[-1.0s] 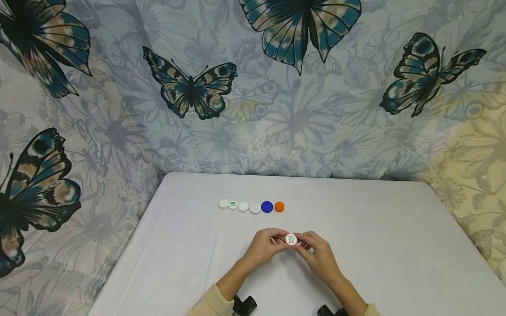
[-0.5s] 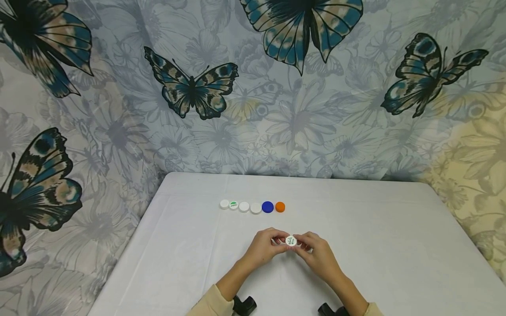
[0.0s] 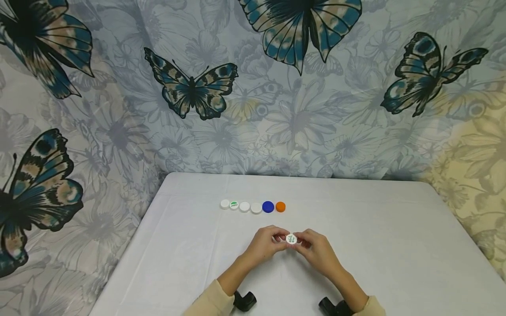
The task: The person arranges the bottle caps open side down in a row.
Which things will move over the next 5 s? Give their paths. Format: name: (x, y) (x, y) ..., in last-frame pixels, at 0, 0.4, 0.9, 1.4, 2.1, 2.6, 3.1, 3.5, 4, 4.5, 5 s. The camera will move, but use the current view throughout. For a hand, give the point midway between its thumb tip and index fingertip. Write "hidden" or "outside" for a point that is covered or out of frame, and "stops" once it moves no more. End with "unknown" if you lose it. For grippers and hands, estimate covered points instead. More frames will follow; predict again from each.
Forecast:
white bottle cap with green characters: (292, 239) (295, 228) (295, 207) stops
white bottle cap with gray square mark: hidden hidden (311, 247) (311, 247) (311, 247) (311, 246) (310, 248) (309, 249) (305, 247) (298, 245) (289, 243)
left hand: (298, 241) (301, 230) (301, 209) (299, 207) (310, 234) (316, 249) (315, 251) (315, 252) (311, 250) (305, 249) (295, 245)
right hand: (300, 243) (302, 232) (303, 210) (300, 209) (320, 237) (323, 255) (321, 256) (320, 257) (315, 251) (307, 249) (297, 246)

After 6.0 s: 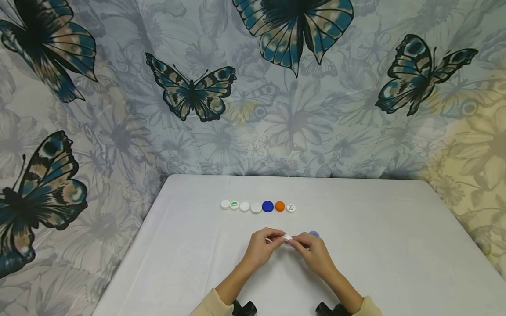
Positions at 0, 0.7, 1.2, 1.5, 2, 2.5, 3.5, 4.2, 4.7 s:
white bottle cap with gray square mark: (287, 237) (287, 240) (288, 241) (290, 242) (291, 240) (291, 238) (300, 204) stops
left hand: (292, 238) (294, 243) (295, 244) (297, 244) (298, 244) (298, 240) (307, 206) (312, 211) (316, 233)
right hand: (296, 243) (297, 239) (296, 244) (297, 245) (298, 244) (298, 241) (308, 207) (316, 209) (322, 234)

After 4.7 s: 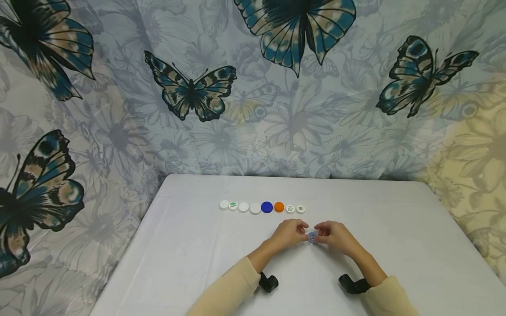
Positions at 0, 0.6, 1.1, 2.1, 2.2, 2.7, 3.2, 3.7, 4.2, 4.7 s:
light blue bottle cap: (312, 237) (312, 238) (306, 237) (288, 229) (288, 229) (284, 229) (284, 226) (285, 225) (287, 227) (287, 230)
left hand: (316, 234) (318, 240) (313, 239) (294, 230) stops
right hand: (322, 235) (321, 242) (315, 240) (296, 232) (296, 232) (293, 232) (293, 229) (295, 227) (296, 227) (294, 232)

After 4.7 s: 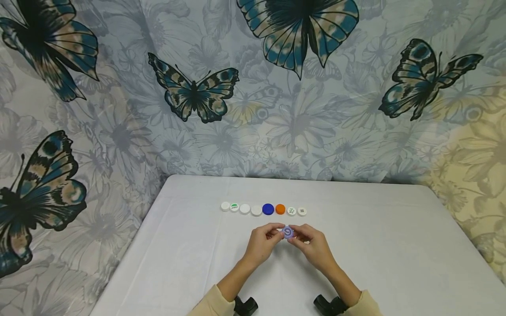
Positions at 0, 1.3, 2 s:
light blue bottle cap: (288, 233) (298, 223) (311, 212)
left hand: (292, 231) (303, 224) (317, 215)
right hand: (295, 234) (307, 225) (321, 214)

